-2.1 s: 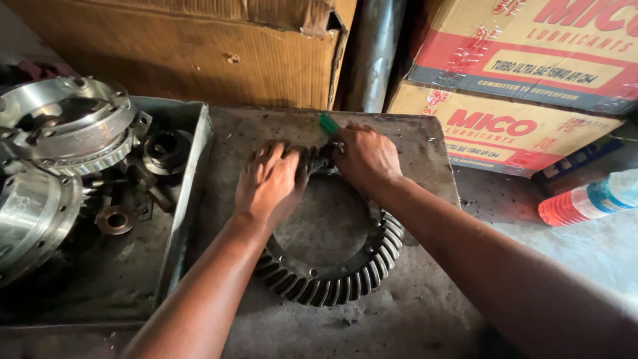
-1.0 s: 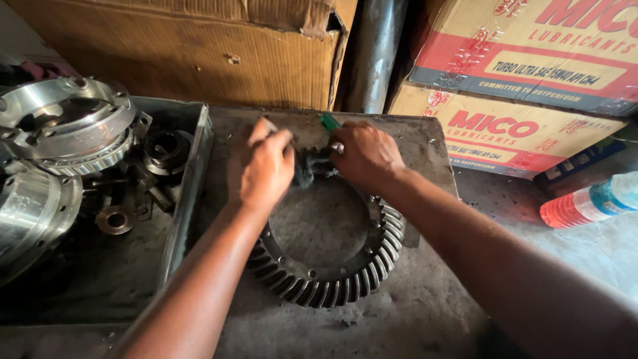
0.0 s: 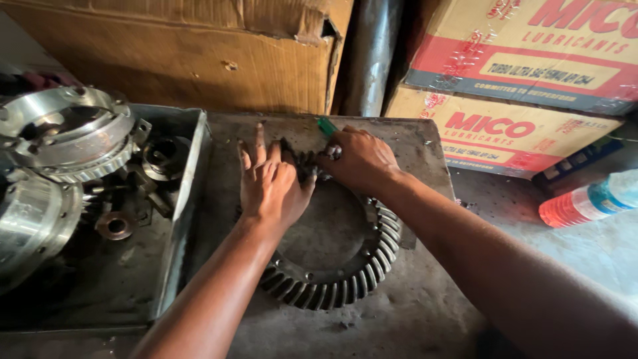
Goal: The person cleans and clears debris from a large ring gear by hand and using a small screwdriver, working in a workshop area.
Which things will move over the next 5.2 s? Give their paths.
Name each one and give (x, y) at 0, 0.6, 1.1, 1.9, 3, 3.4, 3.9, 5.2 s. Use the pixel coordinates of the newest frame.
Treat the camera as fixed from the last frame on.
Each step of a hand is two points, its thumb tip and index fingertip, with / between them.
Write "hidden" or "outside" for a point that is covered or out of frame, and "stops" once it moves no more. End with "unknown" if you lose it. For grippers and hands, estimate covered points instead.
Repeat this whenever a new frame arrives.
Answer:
dark greasy rag: (300, 168) (291, 165) (289, 164) (289, 174) (293, 170) (290, 168) (282, 141) (293, 156)
green-handled screwdriver: (329, 129) (329, 129) (329, 129) (329, 129) (321, 139) stops
left hand: (315, 174)/(287, 169) (315, 172)/(288, 175) (291, 183)/(281, 162) (298, 196)/(286, 157) (276, 188)/(274, 188) (283, 174)/(279, 167) (284, 150)/(270, 144) (294, 165)/(287, 144)
right hand: (317, 161)/(333, 149) (321, 163)/(332, 146) (326, 165)/(335, 152) (330, 158)/(337, 153) (319, 176)/(326, 167) (320, 158)/(323, 154) stops

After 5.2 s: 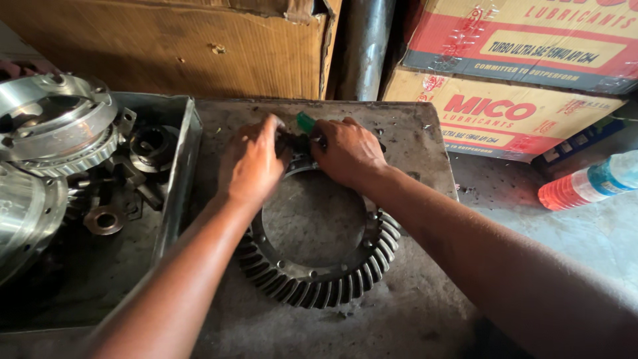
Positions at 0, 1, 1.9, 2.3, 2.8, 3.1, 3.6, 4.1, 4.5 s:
dark greasy rag: (286, 143) (298, 154) (306, 158) (304, 158) (299, 153) (302, 154) (301, 150) (299, 154) (297, 155)
left hand: (287, 151)/(280, 130) (292, 163)/(288, 152) (313, 179)/(289, 162) (315, 182)/(290, 163) (312, 171)/(297, 143) (288, 159)/(288, 154) (299, 162)/(293, 146) (296, 163)/(293, 144) (292, 167)/(290, 153)
right hand: (313, 146)/(316, 136) (315, 143)/(314, 135) (314, 144)/(317, 138) (312, 144)/(318, 139) (311, 153)/(313, 146) (316, 137)/(323, 135) (311, 147)/(310, 137) (309, 158)/(302, 147) (306, 162)/(306, 155)

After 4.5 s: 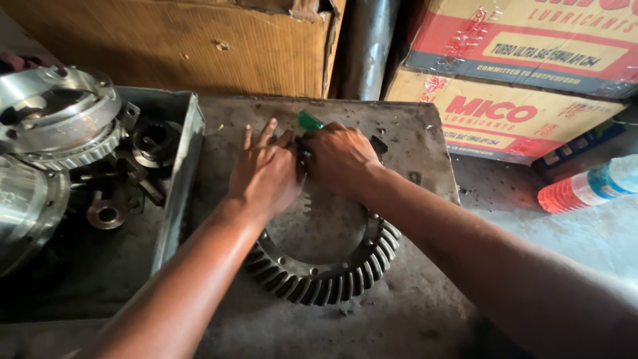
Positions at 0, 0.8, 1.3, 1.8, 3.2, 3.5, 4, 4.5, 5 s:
large steel ring gear: (320, 222) (321, 224) (316, 223) (316, 223) (321, 218) (318, 221) (314, 219) (318, 231) (310, 237)
dark greasy rag: (300, 153) (300, 156) (298, 138) (307, 140) (337, 145) (355, 133) (372, 156) (384, 152) (396, 168)
green-handled screwdriver: (311, 123) (313, 126) hidden hidden (318, 139) stops
left hand: (294, 165)/(292, 150) (290, 166)/(291, 145) (285, 130)/(271, 118) (291, 125)/(291, 128) (285, 177)/(273, 155) (283, 179)/(270, 168) (262, 186)/(254, 182) (297, 180)/(275, 157) (276, 198)/(247, 184)
right hand: (309, 160)/(309, 153) (307, 165)/(305, 154) (310, 125)/(303, 126) (338, 155)/(333, 135) (342, 152)/(339, 136) (350, 141)/(362, 136) (356, 142)/(375, 141) (376, 139)/(393, 128) (402, 158)/(430, 164)

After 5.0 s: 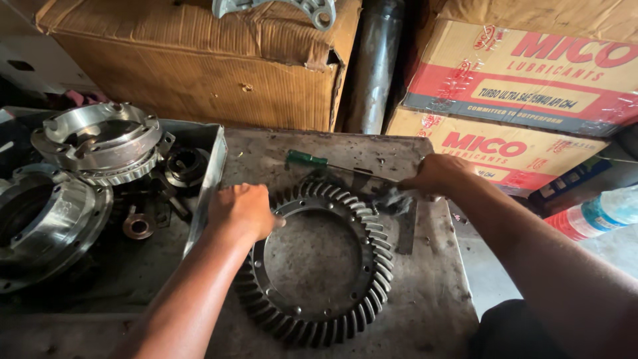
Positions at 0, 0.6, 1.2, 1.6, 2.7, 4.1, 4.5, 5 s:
large steel ring gear: (313, 259) (311, 269) (314, 267) (315, 272) (313, 274) (318, 269) (312, 273) (316, 270)
dark greasy rag: (395, 197) (368, 204) (372, 192) (305, 195) (303, 196) (295, 197) (293, 202) (299, 194)
left hand: (283, 223)/(257, 210) (309, 212)/(306, 193) (315, 213)/(302, 197) (304, 209)/(298, 199) (301, 203)/(292, 197) (300, 202)/(281, 197) (304, 201)/(284, 194) (301, 206)/(282, 199)
right hand: (400, 188)/(427, 194) (347, 192)/(354, 183) (365, 185)/(369, 172) (309, 194)/(311, 187) (306, 195)/(310, 186) (309, 198)/(312, 192) (304, 205)/(314, 196) (306, 195)/(311, 188)

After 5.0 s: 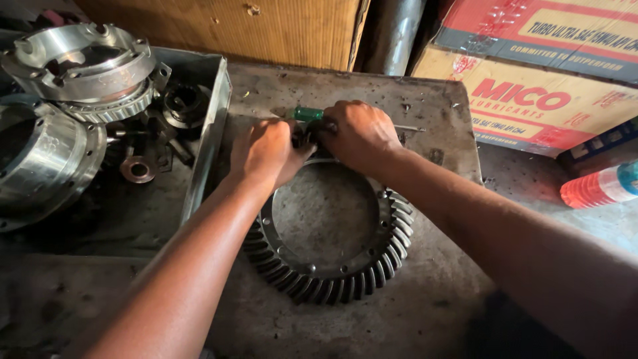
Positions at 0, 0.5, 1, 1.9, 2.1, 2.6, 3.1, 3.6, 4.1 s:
large steel ring gear: (327, 216) (325, 220) (325, 218) (326, 209) (325, 207) (326, 201) (330, 200) stops
dark greasy rag: (311, 134) (313, 136) (317, 143) (314, 133) (312, 132) (311, 125) (312, 130) (309, 124) (312, 118)
left hand: (312, 148)/(291, 140) (316, 144)/(293, 129) (314, 148)/(292, 139) (312, 134)/(292, 137) (307, 137)/(288, 139) (306, 135)/(281, 140) (287, 130)/(284, 135) (300, 133)/(283, 136) (303, 135)/(301, 129)
right hand: (319, 135)/(324, 128) (318, 136)/(324, 128) (319, 135)/(327, 127) (316, 130)/(324, 120) (315, 125)/(323, 115) (315, 127)/(318, 116) (314, 124)/(321, 114) (314, 128)/(317, 121) (318, 120)/(322, 108)

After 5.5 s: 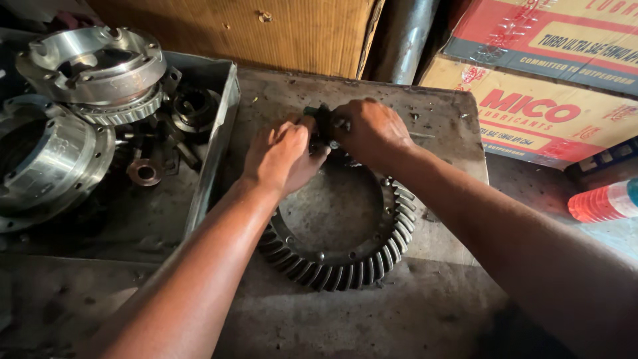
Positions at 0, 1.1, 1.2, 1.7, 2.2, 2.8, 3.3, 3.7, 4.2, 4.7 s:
left hand: (314, 148)/(302, 132) (325, 164)/(311, 134) (333, 159)/(324, 121) (331, 161)/(319, 129) (329, 159)/(308, 141) (334, 155)/(319, 120) (331, 159)/(315, 135) (330, 159)/(313, 124) (333, 162)/(318, 126) (330, 162)/(314, 136)
right hand: (332, 130)/(332, 123) (331, 124)/(343, 115) (333, 121)/(344, 114) (332, 127)/(339, 123) (328, 123)/(338, 120) stops

